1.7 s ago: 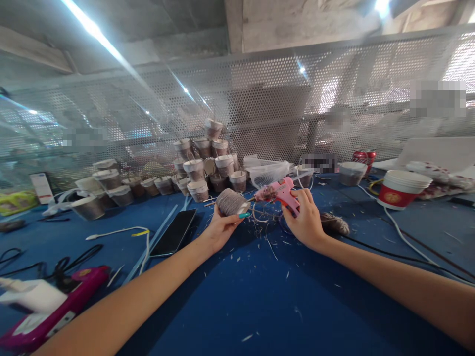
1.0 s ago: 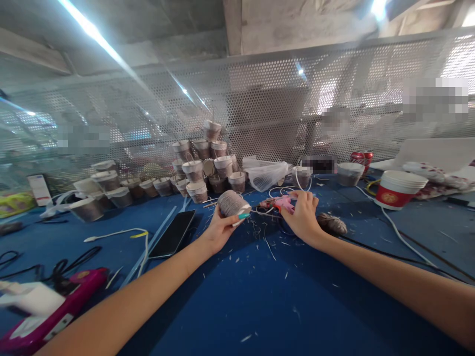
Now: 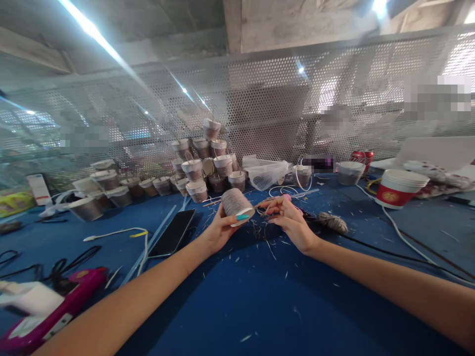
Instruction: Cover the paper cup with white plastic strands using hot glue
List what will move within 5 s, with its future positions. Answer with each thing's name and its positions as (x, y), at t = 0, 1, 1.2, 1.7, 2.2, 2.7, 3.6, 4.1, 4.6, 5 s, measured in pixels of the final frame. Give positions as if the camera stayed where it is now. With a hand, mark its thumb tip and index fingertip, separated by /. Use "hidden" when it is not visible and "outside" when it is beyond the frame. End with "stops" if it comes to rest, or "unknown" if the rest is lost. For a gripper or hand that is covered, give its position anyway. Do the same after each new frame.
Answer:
pink hot glue gun: (286, 203) (286, 203) (286, 203) (286, 203) (286, 203) (286, 203) (284, 202) (289, 187) (283, 192) (279, 195)
left hand: (241, 219)/(234, 196) (241, 221)/(234, 195) (243, 222)/(233, 193) (244, 224)/(237, 194) (243, 224)/(239, 196) (238, 221)/(242, 200) (247, 231)/(242, 197) (245, 226)/(233, 195) (239, 219)/(237, 196) (230, 208)/(227, 198)
right hand: (272, 220)/(271, 211) (275, 217)/(278, 206) (272, 224)/(271, 210) (267, 230)/(266, 217) (267, 212)/(281, 225) (268, 213)/(279, 227) (282, 211)/(295, 202) (282, 196)/(293, 198) (281, 200)/(293, 208) (279, 202)/(291, 210)

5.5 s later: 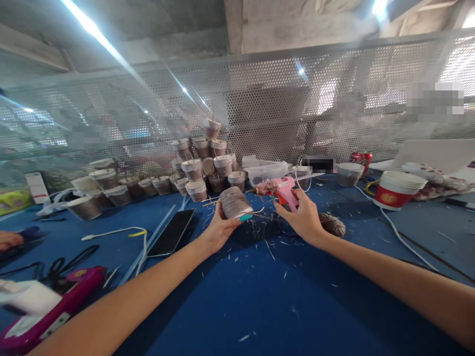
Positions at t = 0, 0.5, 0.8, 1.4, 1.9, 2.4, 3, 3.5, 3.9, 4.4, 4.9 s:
twine-wrapped paper cup: (235, 204) (229, 203) (229, 202) (229, 202) (230, 202) (231, 202) (230, 203) (229, 203) (234, 204) (221, 202) (222, 202)
pink hot glue gun: (281, 190) (276, 194) (275, 194) (276, 192) (278, 190) (278, 189) (275, 194) (275, 190) (288, 198) (294, 200) (294, 200)
ball of gray-white twine: (333, 225) (333, 225) (333, 225) (333, 225) (333, 225) (333, 225) (333, 225) (333, 225) (333, 225) (333, 225) (378, 212)
left hand: (243, 221)/(228, 194) (242, 218)/(220, 192) (242, 218)/(221, 194) (241, 217)/(221, 195) (241, 216)/(220, 195) (243, 217)/(221, 194) (244, 215)/(221, 196) (241, 213)/(219, 195) (241, 213)/(223, 194) (224, 203)/(215, 196) (224, 201)/(216, 197)
right hand: (276, 203)/(289, 201) (276, 209)/(282, 204) (277, 209)/(280, 202) (280, 206)/(282, 199) (282, 204)/(284, 197) (282, 204)/(284, 197) (279, 208)/(280, 201) (282, 204)/(283, 197) (285, 194)/(295, 189) (290, 192)/(304, 204) (282, 82)/(295, 104)

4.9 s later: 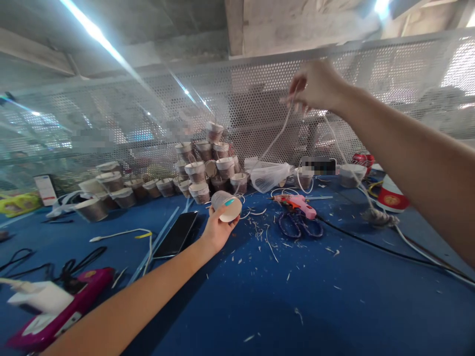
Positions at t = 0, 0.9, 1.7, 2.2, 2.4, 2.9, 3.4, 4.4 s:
twine-wrapped paper cup: (226, 206) (238, 210) (250, 211) (252, 212) (250, 206) (235, 197) (232, 208) (242, 209)
ball of gray-white twine: (379, 217) (364, 212) stops
left hand: (229, 205)/(220, 200) (248, 224)/(228, 194) (256, 228)/(245, 202) (255, 229)/(246, 203) (252, 221)/(244, 198) (234, 205)/(230, 188) (233, 218)/(224, 191) (242, 227)/(233, 192)
right hand: (285, 93)/(297, 111) (250, 238)/(256, 251) (273, 215)/(279, 229) (270, 213)/(277, 227) (269, 205)/(272, 219) (260, 206)/(256, 198) (252, 223)/(249, 202) (267, 228)/(267, 220)

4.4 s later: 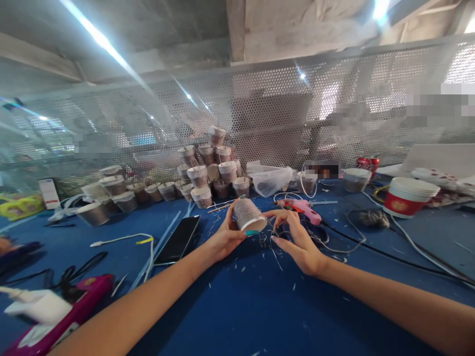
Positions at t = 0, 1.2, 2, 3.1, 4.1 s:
twine-wrapped paper cup: (248, 216) (243, 214) (245, 209) stops
pink hot glue gun: (302, 208) (301, 191) (287, 201) stops
left hand: (249, 236)/(238, 198) (252, 230)/(234, 199) (250, 226)/(233, 200) (247, 225)/(230, 200) (247, 223)/(230, 200)
right hand: (276, 237)/(276, 229) (300, 201)/(308, 200) (290, 213)/(296, 206) (293, 212)/(294, 204) (295, 211)/(297, 204)

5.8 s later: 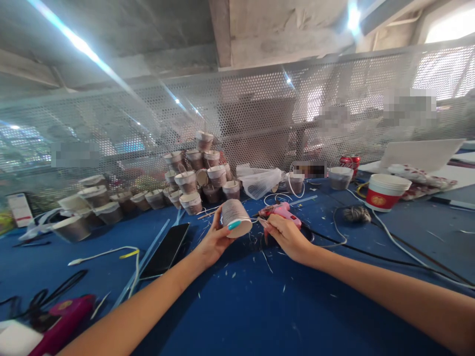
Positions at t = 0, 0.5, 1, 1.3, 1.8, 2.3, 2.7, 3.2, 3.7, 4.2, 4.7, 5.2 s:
twine-wrapped paper cup: (235, 218) (239, 220) (243, 222) (247, 223) (244, 220) (239, 221) (239, 222) (239, 220) (236, 220) (228, 217) stops
pink hot glue gun: (282, 211) (282, 211) (282, 211) (282, 211) (282, 211) (282, 211) (282, 211) (280, 212) (284, 211) (275, 200) (272, 204) (271, 202)
left hand: (233, 228)/(225, 204) (229, 231)/(228, 206) (233, 235)/(235, 208) (239, 244)/(240, 212) (241, 244)/(235, 207) (243, 243)/(232, 208) (244, 245)/(233, 205) (245, 245)/(235, 212) (243, 244)/(232, 209) (240, 233)/(221, 209) stops
right hand: (263, 222)/(268, 238) (263, 223)/(274, 239) (263, 235)/(265, 247) (266, 243)/(264, 249) (262, 236)/(257, 221) (262, 239)/(253, 221) (261, 243)/(252, 218) (280, 219)/(285, 211) (285, 218)/(293, 210) (277, 213)/(286, 203) (275, 217)/(279, 206) (278, 216)/(279, 208)

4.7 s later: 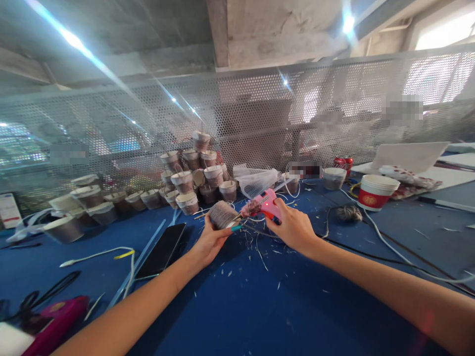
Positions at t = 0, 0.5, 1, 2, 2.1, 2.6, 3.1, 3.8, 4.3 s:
twine-wrapped paper cup: (224, 216) (224, 216) (224, 215) (225, 215) (225, 215) (224, 215) (228, 216) (233, 218) (238, 222)
pink hot glue gun: (265, 203) (264, 201) (267, 201) (264, 202) (264, 202) (267, 200) (275, 200) (278, 211) (278, 211)
left hand: (235, 230)/(218, 209) (234, 231)/(217, 208) (232, 230)/(217, 208) (234, 229)/(218, 208) (235, 229)/(219, 207) (233, 230)/(218, 208) (232, 229)/(219, 207) (238, 234)/(227, 208) (239, 241)/(236, 210)
right hand: (268, 216)/(272, 205) (270, 215)/(273, 207) (275, 213)/(274, 204) (272, 215)/(272, 207) (271, 216)/(272, 208) (275, 212)/(274, 204) (272, 213)/(280, 205) (253, 229)/(264, 240) (256, 219)/(267, 233)

